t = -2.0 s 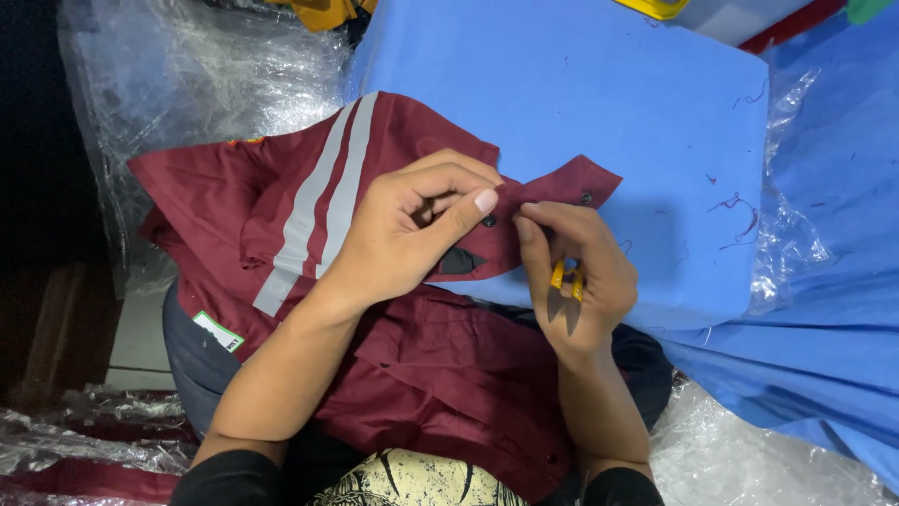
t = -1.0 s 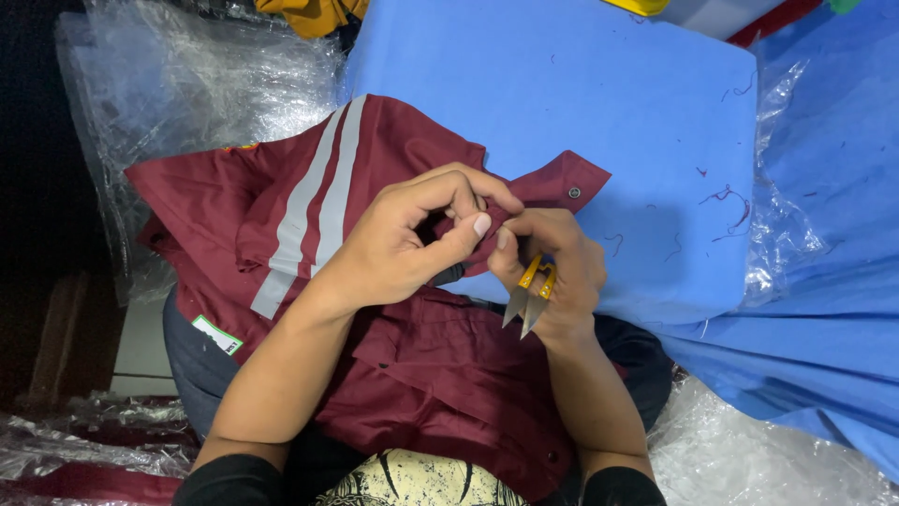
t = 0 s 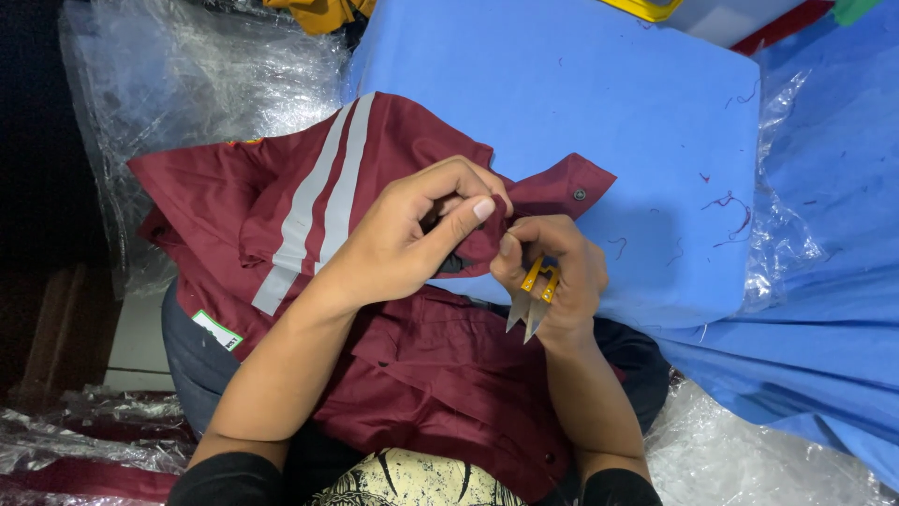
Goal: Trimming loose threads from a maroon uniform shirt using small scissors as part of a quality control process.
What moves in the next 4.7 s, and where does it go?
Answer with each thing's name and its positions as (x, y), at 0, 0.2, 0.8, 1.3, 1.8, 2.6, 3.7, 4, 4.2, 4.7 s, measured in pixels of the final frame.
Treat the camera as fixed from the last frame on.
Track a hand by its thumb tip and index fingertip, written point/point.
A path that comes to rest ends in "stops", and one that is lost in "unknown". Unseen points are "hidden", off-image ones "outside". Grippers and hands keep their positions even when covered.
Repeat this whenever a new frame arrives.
yellow thread snips: (538, 290) (553, 267) (564, 221) (544, 216) (542, 211) (544, 210) (587, 191) (559, 198) (559, 198) (563, 191)
left hand: (488, 204)/(497, 218) (467, 184)/(478, 207) (467, 179)/(476, 201) (474, 183)/(492, 204) (468, 174)/(487, 204) (471, 174)/(489, 203) (477, 183)/(491, 203) (485, 188)/(494, 213) (485, 192)/(493, 215) (481, 183)/(487, 216)
right hand: (506, 231)/(518, 235) (513, 238)/(545, 234) (553, 197)/(546, 182) (530, 199)/(516, 185) (531, 195)/(511, 184) (524, 196)/(506, 189) (556, 188)/(586, 155) (535, 192)/(537, 170) (541, 188)/(535, 171) (530, 189)/(543, 165)

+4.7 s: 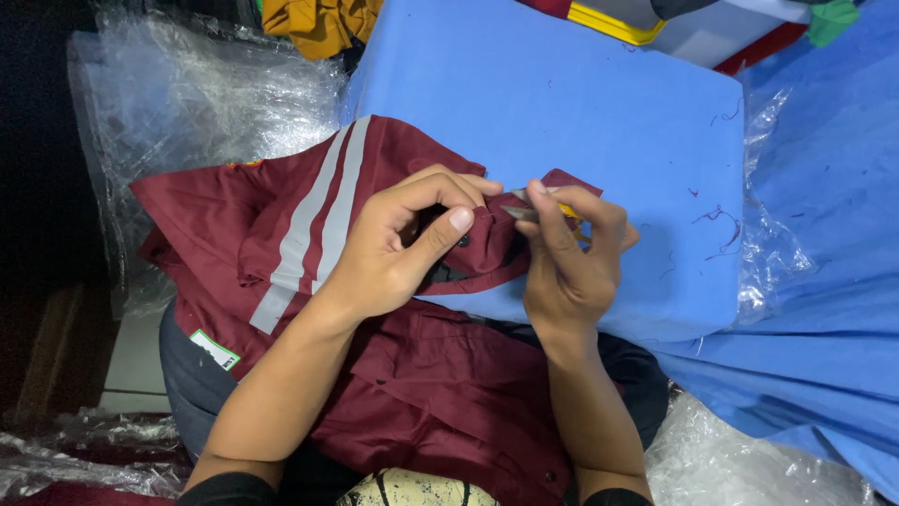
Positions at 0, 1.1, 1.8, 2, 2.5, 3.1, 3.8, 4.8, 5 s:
yellow thread snips: (553, 211) (546, 230) (549, 224) (549, 222) (547, 229) (544, 228) (555, 223) stops
left hand: (471, 205)/(478, 237) (463, 201)/(467, 227) (481, 210)/(488, 227) (482, 212)/(490, 228) (485, 216)/(489, 234) (478, 206)/(491, 224) (480, 208)/(491, 225) (487, 217)/(498, 230) (488, 218)/(498, 231)
right hand: (522, 209)/(532, 186) (509, 237)/(542, 200) (520, 215)/(542, 191) (520, 214)/(542, 192) (512, 224)/(538, 201) (512, 224)/(530, 201) (526, 217)/(549, 191) (524, 218)/(547, 198) (521, 216)/(545, 200)

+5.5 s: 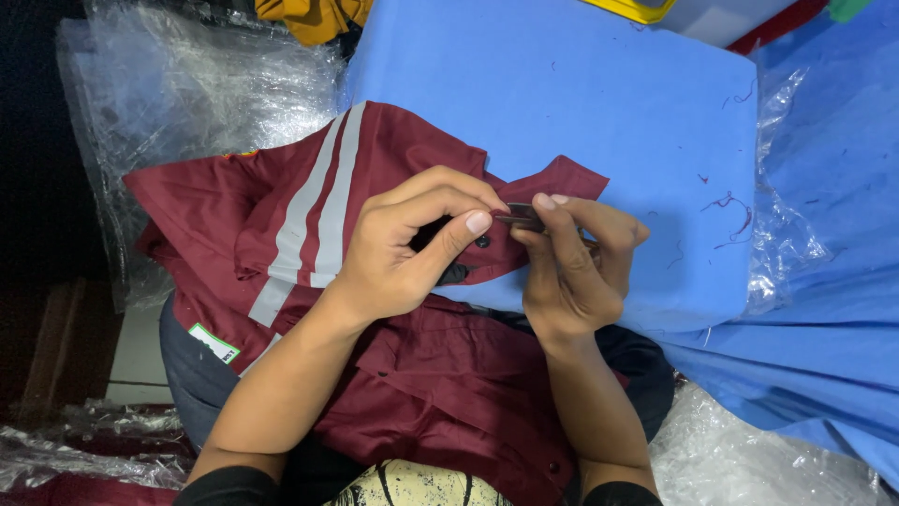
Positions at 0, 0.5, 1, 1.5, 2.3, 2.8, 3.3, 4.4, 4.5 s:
right hand: (518, 218)/(542, 196) (525, 211)/(536, 199) (556, 203)/(536, 190) (534, 202)/(540, 191) (544, 199)/(539, 185) (527, 202)/(535, 189) (540, 205)/(533, 186) (509, 215)/(523, 196) (510, 215)/(522, 198)

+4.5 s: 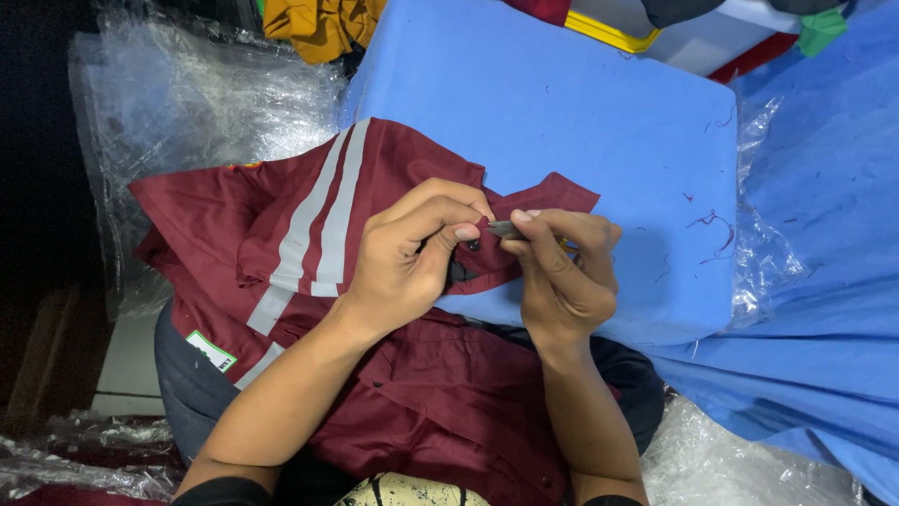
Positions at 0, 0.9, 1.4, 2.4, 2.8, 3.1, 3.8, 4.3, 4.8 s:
yellow thread snips: (538, 236) (536, 237) (547, 233) (570, 253) (573, 263) (577, 256) (584, 258) (581, 223) (642, 201)
left hand: (479, 212)/(491, 229) (482, 213)/(493, 230) (482, 214)/(493, 233) (467, 196)/(490, 218) (466, 199)/(471, 228) (481, 233)/(473, 253) (447, 198)/(461, 208) (362, 150)/(383, 150) (398, 159)/(379, 149)
right hand: (507, 227)/(519, 211) (523, 216)/(523, 201) (538, 212)/(536, 200) (510, 220)/(523, 202) (509, 236)/(521, 219) (516, 224)/(528, 217) (534, 219)/(541, 216) (540, 200)/(562, 180) (581, 201)/(578, 194)

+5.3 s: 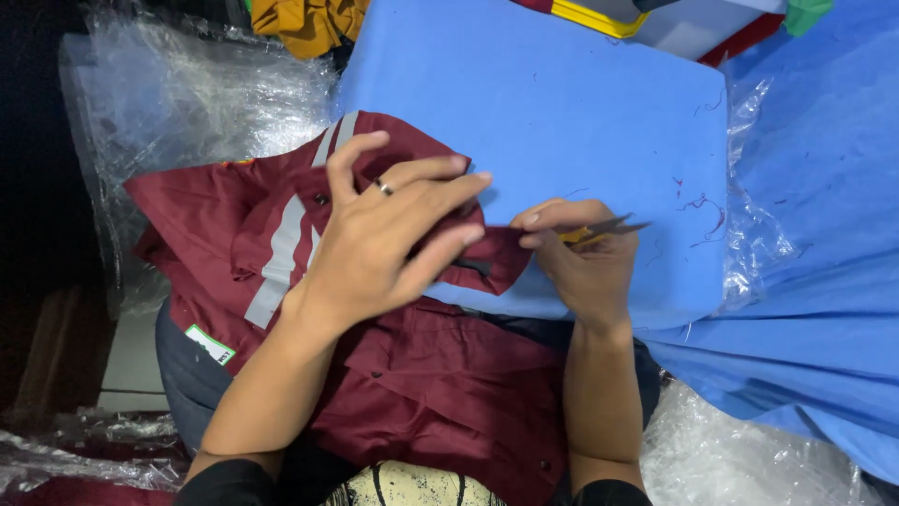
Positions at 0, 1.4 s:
yellow thread snips: (593, 232) (630, 220)
left hand: (483, 225)/(486, 188) (414, 170)/(413, 192)
right hand: (530, 232)/(535, 227) (567, 194)/(550, 192)

